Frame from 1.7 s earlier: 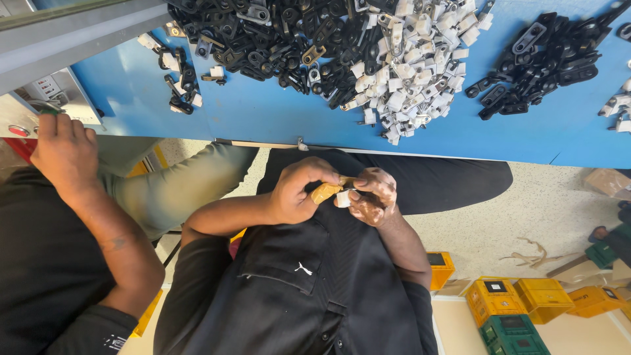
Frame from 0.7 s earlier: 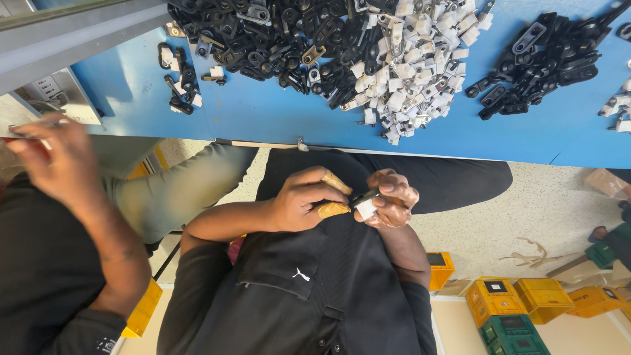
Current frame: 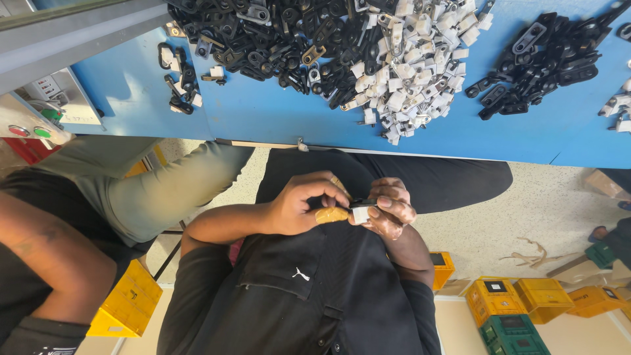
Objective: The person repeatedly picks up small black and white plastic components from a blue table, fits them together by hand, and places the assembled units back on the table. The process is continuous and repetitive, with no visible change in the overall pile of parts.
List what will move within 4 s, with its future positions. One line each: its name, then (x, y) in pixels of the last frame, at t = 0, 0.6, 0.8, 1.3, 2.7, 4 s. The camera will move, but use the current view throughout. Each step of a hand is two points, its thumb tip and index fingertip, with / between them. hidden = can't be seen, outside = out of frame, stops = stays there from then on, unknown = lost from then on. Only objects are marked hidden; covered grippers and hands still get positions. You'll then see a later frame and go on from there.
black and white assembled unit: (361, 211) (356, 207) (346, 207) (359, 186) (361, 187) (355, 189)
left hand: (341, 216)/(345, 203) (344, 212)/(340, 201) (331, 208)/(328, 201) (322, 217)/(315, 213) (338, 193)/(343, 190) (343, 193)/(343, 183)
right hand: (346, 216)/(369, 211) (343, 212)/(365, 209) (340, 213)/(355, 204) (354, 185)/(359, 185) (359, 200)/(372, 181) (354, 195)/(360, 184)

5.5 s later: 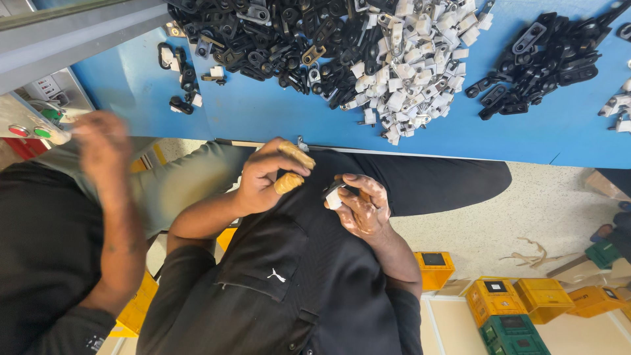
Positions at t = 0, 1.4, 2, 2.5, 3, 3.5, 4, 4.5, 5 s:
black and white assembled unit: (333, 195) (160, 79) (154, 76) (144, 77) stops
white plastic piece with pin: (302, 145) (293, 144) (332, 150) (338, 155) (330, 161) (346, 163) (359, 178) (344, 208) (340, 212)
black plastic link: hidden hidden hidden hidden (287, 125) (333, 157) (326, 175) (327, 208) (330, 217)
left hand: (304, 184)/(306, 173) (179, 89)/(164, 79) (160, 75)/(153, 68) (222, 82)/(219, 70) (287, 133)/(280, 124) (326, 165)/(334, 147) (313, 168)/(329, 156) (325, 202)/(338, 192) (329, 212)/(341, 202)
right hand: (329, 200)/(344, 192) (303, 140)/(289, 136) (329, 156)/(328, 143) (334, 160)/(336, 150) (333, 162)/(329, 154) (339, 167)/(349, 156) (355, 181)/(364, 173) (347, 204)/(353, 202) (338, 210)/(346, 214)

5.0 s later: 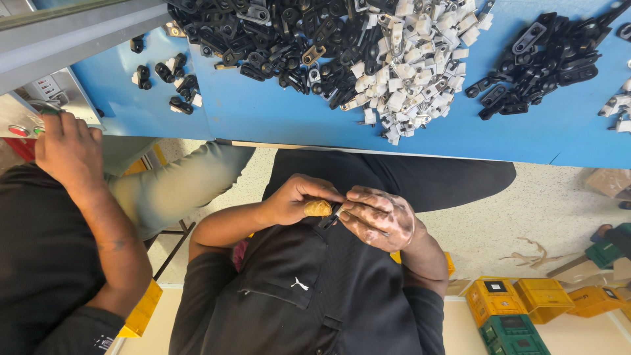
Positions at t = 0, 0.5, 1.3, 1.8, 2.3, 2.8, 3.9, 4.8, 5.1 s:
white plastic piece with pin: (339, 212) (346, 227) (364, 211) (357, 213) (349, 215) (322, 206) (249, 138) (151, 59) (151, 59)
black plastic link: (329, 217) (347, 213) (353, 208) (352, 215) (334, 196) (318, 191) (223, 144) (149, 50) (149, 50)
left hand: (328, 212)/(340, 202) (338, 230)/(342, 213) (342, 211)/(352, 189) (342, 226)/(338, 215) (327, 211)/(307, 199) (316, 201)/(303, 188) (238, 149)/(231, 132) (223, 89)/(226, 72) (230, 78)/(225, 63)
right hand: (337, 210)/(345, 214) (352, 221)/(359, 220) (354, 217)/(372, 208) (344, 231)/(355, 219) (338, 204)/(343, 205) (322, 197)/(336, 204) (293, 166)/(285, 158) (351, 112)/(353, 93) (346, 137)/(341, 129)

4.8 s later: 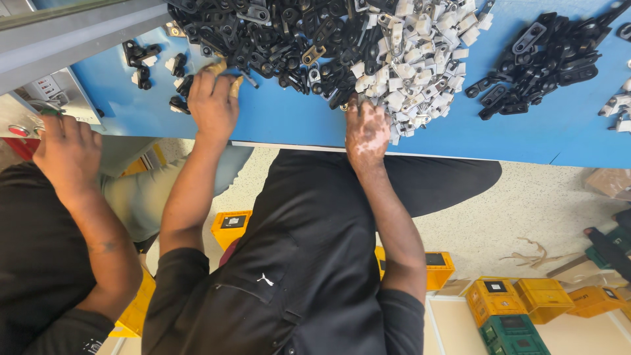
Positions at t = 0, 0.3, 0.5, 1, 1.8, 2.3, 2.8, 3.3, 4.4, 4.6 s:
white plastic piece with pin: hidden (332, 133) (332, 198) (324, 205) (337, 180) (335, 180) (337, 181) (331, 202) (349, 205) (351, 211)
black plastic link: hidden hidden (217, 66) (241, 114) (259, 137) (300, 164) (314, 174) (313, 200) (337, 199) (338, 205)
left hand: (224, 91)/(227, 73) (231, 80)/(226, 65) (224, 82)/(219, 70) (229, 115)/(226, 101) (250, 143)/(251, 122) (291, 169)/(299, 151) (304, 176)/(315, 159) (312, 192)/(326, 186) (329, 208)/(327, 192) (328, 212)/(330, 192)
right hand: (353, 114)/(354, 95) (348, 138)/(343, 131) (357, 199)/(330, 188) (327, 209)/(320, 198) (337, 185)/(339, 171) (334, 183)/(340, 172) (336, 182)/(343, 175) (333, 194)/(347, 202) (338, 207)/(356, 201) (338, 218)/(355, 209)

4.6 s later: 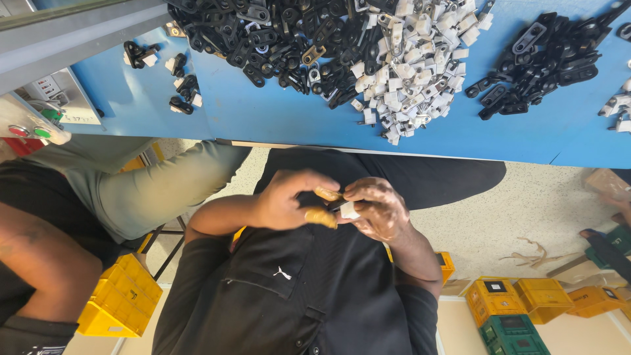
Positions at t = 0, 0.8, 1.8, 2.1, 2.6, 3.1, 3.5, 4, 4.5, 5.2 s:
white plastic piece with pin: (349, 210) (299, 210) (301, 229) (299, 227) (295, 186) (158, 77) stops
black plastic link: (336, 204) (282, 191) (288, 211) (286, 205) (281, 180) (166, 74) stops
black plastic link: (253, 76) (253, 76) (253, 76) (253, 76) (253, 76) (253, 76) (256, 83) (286, 111) (290, 130) (325, 187)
white plastic piece with pin: hidden hidden hidden hidden hidden hidden hidden (389, 148) (367, 138) (334, 187)
left hand: (326, 212)/(328, 191) (288, 206)/(273, 181) (284, 223)/(278, 210) (280, 228)/(293, 194) (288, 189)/(281, 167) (219, 97)/(202, 83) (261, 97)/(251, 95) (276, 118)/(276, 98) (282, 130)/(285, 119) (320, 182)/(330, 175)
right hand: (336, 217)/(353, 209) (291, 207)/(301, 197) (289, 233)/(315, 224) (293, 216)/(314, 221) (288, 198)/(295, 177) (385, 130)/(405, 131) (367, 126)/(381, 120) (379, 139)/(381, 138) (364, 147)/(368, 139) (334, 183)/(342, 185)

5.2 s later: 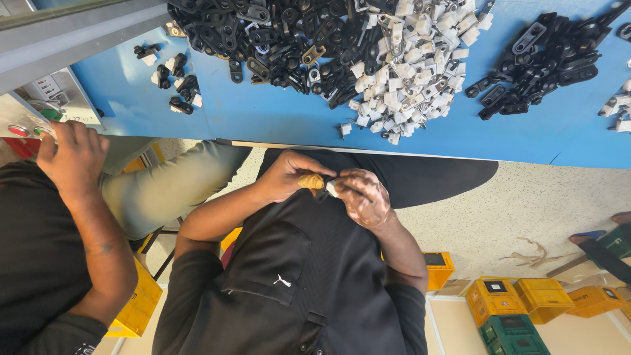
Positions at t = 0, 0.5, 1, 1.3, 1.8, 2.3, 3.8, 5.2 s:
black plastic link: (323, 188) (334, 190) (335, 189) (336, 189) (321, 187) (305, 188) (188, 76) (188, 76)
white plastic piece with pin: (332, 188) (341, 197) (348, 192) (345, 195) (341, 198) (316, 200) (199, 82) (199, 82)
white plastic piece with pin: (345, 129) (345, 129) (345, 129) (345, 129) (345, 129) (345, 129) (343, 130) (332, 198)
left hand: (318, 183)/(329, 176) (332, 195)/(334, 188) (335, 194)/(337, 170) (327, 203)/(329, 175) (304, 200)/(298, 188) (294, 194)/(290, 180) (277, 113)/(272, 101) (321, 201)/(327, 182)
right hand: (332, 184)/(341, 186) (339, 199)/(352, 193) (334, 206)/(346, 188) (331, 207)/(352, 192) (325, 185)/(330, 184) (304, 204)/(329, 196) (339, 142)/(346, 125) (334, 186)/(343, 194)

